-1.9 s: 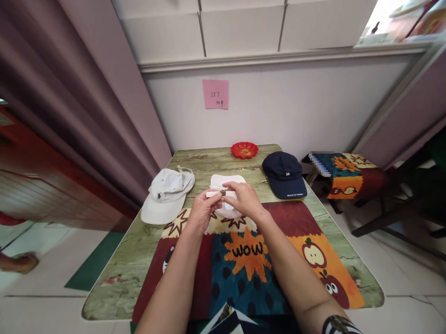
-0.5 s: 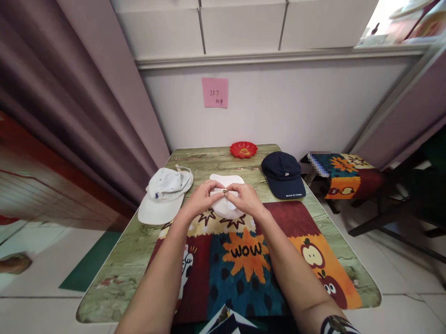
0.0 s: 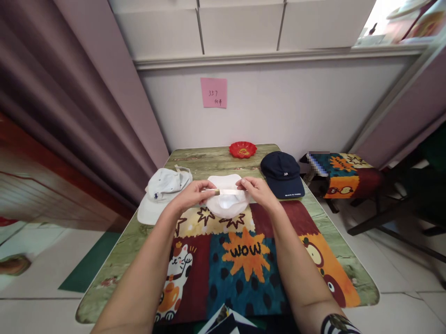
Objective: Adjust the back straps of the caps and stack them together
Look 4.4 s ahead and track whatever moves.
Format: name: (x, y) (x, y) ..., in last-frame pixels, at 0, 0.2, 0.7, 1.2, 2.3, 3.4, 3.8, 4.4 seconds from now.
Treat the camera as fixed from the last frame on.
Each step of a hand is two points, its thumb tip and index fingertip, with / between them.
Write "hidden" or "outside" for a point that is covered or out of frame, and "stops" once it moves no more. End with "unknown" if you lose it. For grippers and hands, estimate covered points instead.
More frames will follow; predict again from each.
left hand: (218, 193)/(218, 194) (218, 194)/(219, 194) (217, 195)/(217, 195) (216, 194)/(215, 195) (210, 200)/(214, 193) (192, 187)/(212, 180) (185, 187)/(217, 179) (183, 189)/(219, 179)
right hand: (241, 181)/(237, 187) (236, 191)/(234, 194) stops

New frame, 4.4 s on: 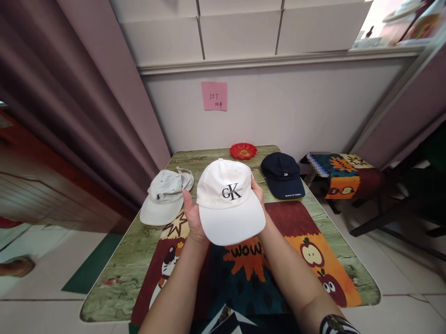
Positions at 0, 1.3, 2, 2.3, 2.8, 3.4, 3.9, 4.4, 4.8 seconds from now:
white cap with black CK logo: (228, 199) (226, 203) (222, 199) (219, 201) (244, 167) (284, 165) (285, 151) (284, 171) (283, 172)
left hand: (185, 190)/(220, 180) (199, 194)/(211, 185) (197, 190)/(207, 181) (201, 189)/(212, 182) (212, 192)/(222, 196) (221, 201)/(226, 205) (221, 201)/(226, 205) (222, 203)/(227, 206) (223, 206)/(227, 209)
right hand: (247, 174)/(229, 172) (250, 174)/(235, 170) (240, 183)/(229, 185) (237, 208)/(235, 201) (259, 180)/(263, 170) (297, 178)/(300, 176) (300, 168)/(302, 167) (301, 183)/(305, 185) (287, 184)/(303, 181)

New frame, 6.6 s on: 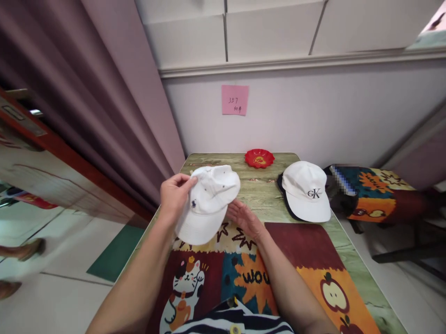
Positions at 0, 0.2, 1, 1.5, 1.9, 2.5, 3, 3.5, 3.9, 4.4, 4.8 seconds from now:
white cap with navy polo logo: (209, 201) (227, 213) (240, 221) (239, 220) (240, 223) (236, 212) (240, 200) (237, 203) (237, 202) (240, 201) (241, 202)
left hand: (198, 180)/(194, 183) (215, 190)/(211, 193) (209, 194)/(232, 190) (205, 192)/(233, 187) (198, 194)/(230, 184) (213, 189)/(219, 186) (224, 197)/(226, 195) (226, 202)/(228, 198) (236, 205)/(234, 201) (235, 198)/(238, 191) (232, 199)/(236, 190)
right hand: (244, 205)/(230, 200) (251, 198)/(234, 194) (267, 192)/(245, 187) (267, 191)/(245, 185) (269, 192)/(244, 186) (261, 190)/(253, 188) (266, 198)/(261, 194) (240, 211)/(242, 204) (242, 213)/(243, 211) (263, 192)/(252, 189) (258, 191)/(255, 199)

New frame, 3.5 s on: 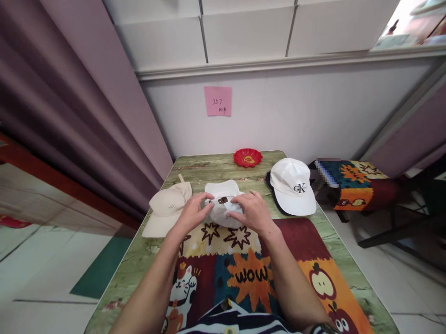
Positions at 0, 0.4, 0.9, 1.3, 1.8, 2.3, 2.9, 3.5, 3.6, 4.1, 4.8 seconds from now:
left hand: (214, 204)/(215, 200) (224, 207)/(222, 203) (222, 200)/(225, 193) (219, 201)/(223, 192) (219, 203)/(220, 195) (220, 201)/(216, 199) (224, 202)/(223, 199) stops
right hand: (228, 213)/(230, 205) (230, 214)/(231, 212) (248, 191)/(238, 189) (243, 191)/(241, 199) (235, 197)/(232, 200) (237, 197)/(233, 196) (235, 199)/(234, 204) (234, 202)/(233, 206) (234, 202)/(234, 206) (236, 201)/(235, 206) (232, 203)/(231, 205)

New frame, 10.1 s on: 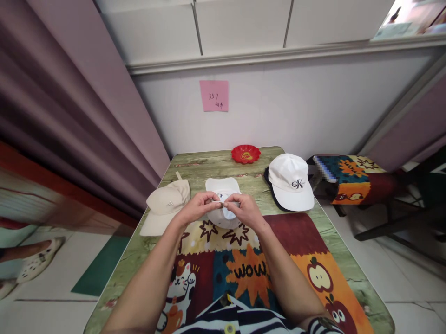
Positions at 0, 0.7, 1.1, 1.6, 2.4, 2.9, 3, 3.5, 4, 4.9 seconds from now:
white cap with navy polo logo: (224, 202) (223, 202) (223, 202) (224, 203) (223, 215) (222, 212) (221, 216) (219, 214) (219, 215) (248, 160)
left hand: (222, 205)/(220, 207) (216, 203)/(216, 206) (215, 203)/(214, 206) (205, 209)/(213, 200) (195, 187)/(208, 180) (175, 189)/(205, 179) (171, 190)/(207, 178) (198, 193)/(213, 187) (188, 193)/(209, 182) (209, 201)/(226, 197)
right hand: (225, 203)/(225, 207) (234, 206)/(233, 206) (233, 204)/(232, 207) (255, 205)/(240, 193) (255, 184)/(235, 180) (259, 186)/(230, 184) (265, 189)/(232, 185) (246, 188)/(229, 182) (247, 187)/(229, 183) (275, 176)/(278, 167)

